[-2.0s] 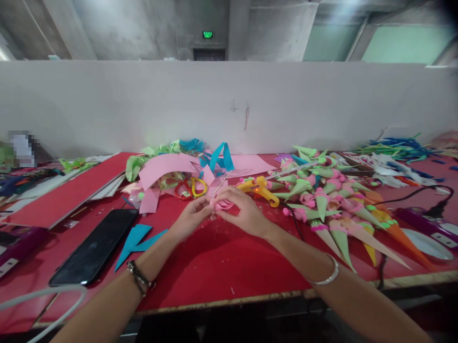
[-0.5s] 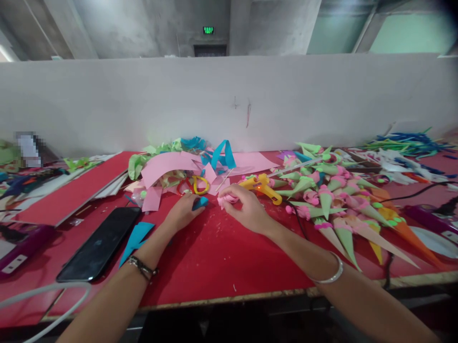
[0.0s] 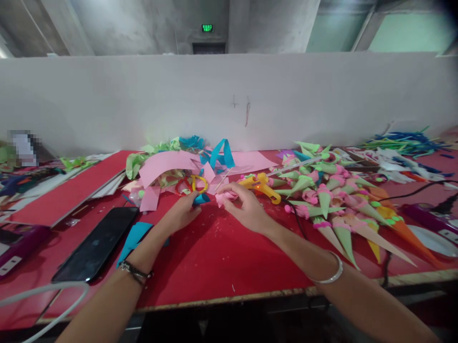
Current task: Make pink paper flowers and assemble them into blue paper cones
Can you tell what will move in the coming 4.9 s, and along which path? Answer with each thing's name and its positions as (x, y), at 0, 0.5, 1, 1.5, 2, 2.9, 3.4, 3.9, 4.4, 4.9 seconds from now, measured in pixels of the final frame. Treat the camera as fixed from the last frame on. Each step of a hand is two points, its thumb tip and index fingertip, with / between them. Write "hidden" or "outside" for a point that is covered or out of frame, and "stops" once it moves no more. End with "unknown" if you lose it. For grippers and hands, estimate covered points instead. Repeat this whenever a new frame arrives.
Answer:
pink paper flower: (224, 198) (221, 195) (221, 200) (222, 200) (219, 198) (214, 223) (217, 217) (219, 219) (217, 214) (215, 208)
blue paper cone: (201, 199) (208, 203) (212, 203) (215, 206) (209, 205) (204, 225) hidden hidden hidden (207, 215)
left hand: (199, 207)/(203, 202) (214, 210)/(216, 193) (216, 211)/(217, 190) (216, 214)/(218, 191) (215, 211)/(216, 191) (225, 236)/(224, 222) (224, 221)/(226, 213) (220, 221)/(223, 220) (219, 218)/(222, 217) (222, 215)/(221, 213)
right hand: (225, 199)/(218, 195) (223, 197)/(219, 186) (220, 201)/(215, 201) (222, 205)/(214, 199) (222, 214)/(216, 188) (212, 241)/(204, 221) (211, 237)/(207, 196) (211, 233)/(208, 219) (212, 228)/(206, 211) (214, 222)/(207, 202)

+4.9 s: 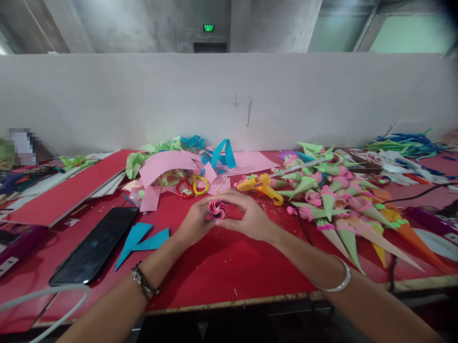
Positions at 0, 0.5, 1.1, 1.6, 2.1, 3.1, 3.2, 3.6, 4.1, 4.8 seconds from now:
pink paper flower: (218, 210) (215, 206) (220, 209) (222, 217) (219, 205) (228, 205) (228, 205) (231, 205) (232, 208) (232, 209)
blue paper cone: (209, 216) (208, 214) (214, 217) (211, 215) (209, 214) (218, 208) (218, 209) (216, 200) (214, 201) (206, 200)
left hand: (223, 216)/(222, 215) (220, 213)/(222, 209) (225, 221)/(223, 215) (223, 223)/(222, 223) (219, 214)/(222, 212) (211, 213)/(215, 206) (211, 211)/(215, 203) (215, 210)/(217, 208) (209, 208)/(213, 211) (200, 199)/(204, 202)
right hand: (216, 224)/(209, 203) (216, 220)/(209, 197) (215, 226)/(209, 204) (214, 235)/(204, 216) (221, 216)/(212, 195) (216, 225)/(225, 229) (217, 224)/(226, 228) (214, 223)/(215, 225) (209, 233)/(221, 236) (208, 238)/(217, 240)

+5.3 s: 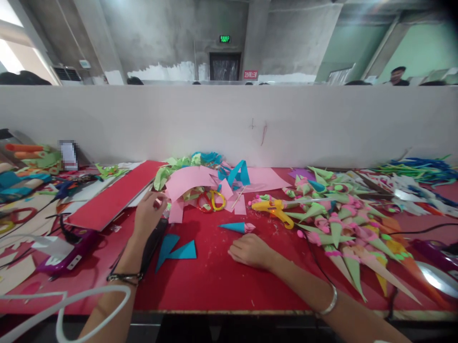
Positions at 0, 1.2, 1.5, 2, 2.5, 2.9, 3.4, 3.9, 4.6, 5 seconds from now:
small green pom-pom: hidden hidden (226, 220) (227, 220) (227, 221) (234, 216) (224, 224) (222, 232) (243, 214) (257, 235)
small clear plastic bag: hidden (185, 213) (220, 228) (224, 229) (220, 228) (181, 213) stops
left hand: (165, 200)/(166, 199) (186, 217)/(191, 212) (215, 228)/(224, 222) (226, 225)/(223, 226) (225, 226)/(221, 214) (198, 214)/(191, 203) (230, 225)/(232, 230) (231, 230)/(226, 244) (215, 228)/(220, 225) (224, 230)/(234, 223)
right hand: (230, 251)/(237, 254) (232, 250)/(237, 255) (228, 225)/(228, 216) (234, 221)/(226, 217) (229, 229)/(224, 219) (237, 218)/(233, 215) (232, 229)/(225, 223) (230, 237)/(226, 235) (245, 211)/(242, 215) (259, 227)/(254, 239)

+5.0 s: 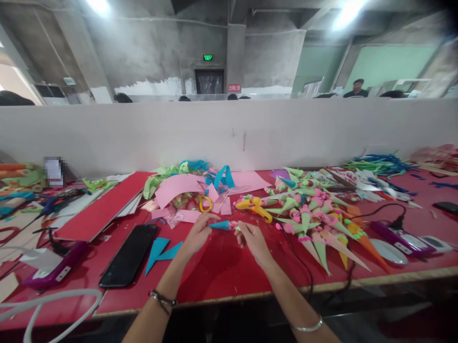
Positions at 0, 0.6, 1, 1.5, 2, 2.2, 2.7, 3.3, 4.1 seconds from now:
pink paper flower: (233, 226) (228, 221) (215, 215) (218, 219) (215, 218) (216, 220) (216, 220) (213, 216) hidden
blue paper cone: (221, 226) (220, 224) (210, 227) (209, 228) (208, 225) (208, 227) (208, 227) (206, 224) (208, 236)
small green pom-pom: (238, 229) (243, 226) (235, 217) (226, 205) (223, 210) (221, 210) (220, 212) (217, 208) (201, 224)
left hand: (209, 228)/(218, 220) (222, 228)/(221, 225) (214, 227)/(213, 227) (214, 233)/(214, 225) (210, 226)/(213, 225) (214, 232)/(213, 223) (213, 231)/(213, 224) (211, 227)/(213, 221) (204, 226)/(210, 218)
right hand: (238, 221)/(235, 233) (239, 225)/(237, 225) (238, 224)/(240, 227) (224, 207)/(225, 206) (224, 209)/(219, 208) (223, 210)/(217, 208) (221, 210)/(214, 213) (219, 212)/(214, 204) (215, 227)/(212, 217)

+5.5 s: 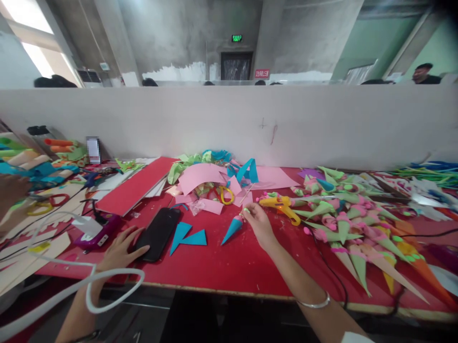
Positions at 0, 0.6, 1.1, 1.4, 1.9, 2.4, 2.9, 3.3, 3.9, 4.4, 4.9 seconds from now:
pink paper flower: (241, 216) (241, 216) (241, 216) (241, 216) (241, 216) (241, 216) (241, 216) (241, 216) (241, 216) (242, 219) (237, 208)
blue paper cone: (233, 229) (233, 229) (233, 229) (233, 229) (233, 229) (233, 229) (233, 229) (233, 229) (233, 229) (237, 225) (233, 216)
left hand: (144, 244)/(141, 228) (144, 247)/(142, 228) (143, 244)/(143, 235) (184, 226)/(185, 233) (231, 207)/(231, 214) (239, 213)/(238, 217) (239, 213)/(237, 221) (225, 203)/(226, 210) (225, 204)/(227, 204) (243, 233)/(238, 219) (238, 216)/(235, 218)
right hand: (243, 210)/(246, 209) (242, 212)/(241, 209) (240, 215)/(237, 212) (236, 218)/(234, 214) (238, 217)/(236, 211) (240, 218)/(232, 213) (238, 218)/(237, 218) (247, 209)/(245, 209) (251, 206)/(244, 209) (247, 208)/(250, 211) (247, 208)/(245, 208)

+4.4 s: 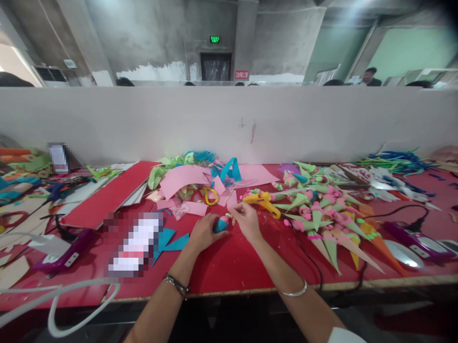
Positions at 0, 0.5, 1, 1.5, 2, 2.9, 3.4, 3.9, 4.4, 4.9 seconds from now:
pink paper flower: (225, 219) (220, 209) (230, 219) (225, 214) (221, 209) (219, 209) (219, 209) (219, 209) (220, 209) (214, 203)
blue paper cone: (220, 226) (216, 217) (225, 227) (224, 226) (218, 217) (214, 219) (215, 221) (215, 221) (216, 221) (212, 216)
small green pom-pom: (228, 214) (222, 203) hidden hidden hidden (222, 204) (221, 203) (222, 202) (224, 203) (216, 197)
left hand: (228, 233)/(222, 220) (221, 217)/(220, 219) (224, 222)/(222, 224) (227, 234)/(222, 223) (222, 221)/(220, 217) (223, 221)/(216, 229) (223, 218)/(222, 217) (224, 221)/(224, 215) (225, 223)/(223, 214) unknown
right hand: (229, 208)/(232, 211) (229, 208)/(227, 208) (227, 212)/(225, 210) (228, 213)/(224, 211) (227, 214)/(223, 211) (225, 213)/(224, 210) (227, 210)/(225, 208) (223, 214)/(221, 214) (223, 214)/(224, 216) (229, 209)/(225, 207)

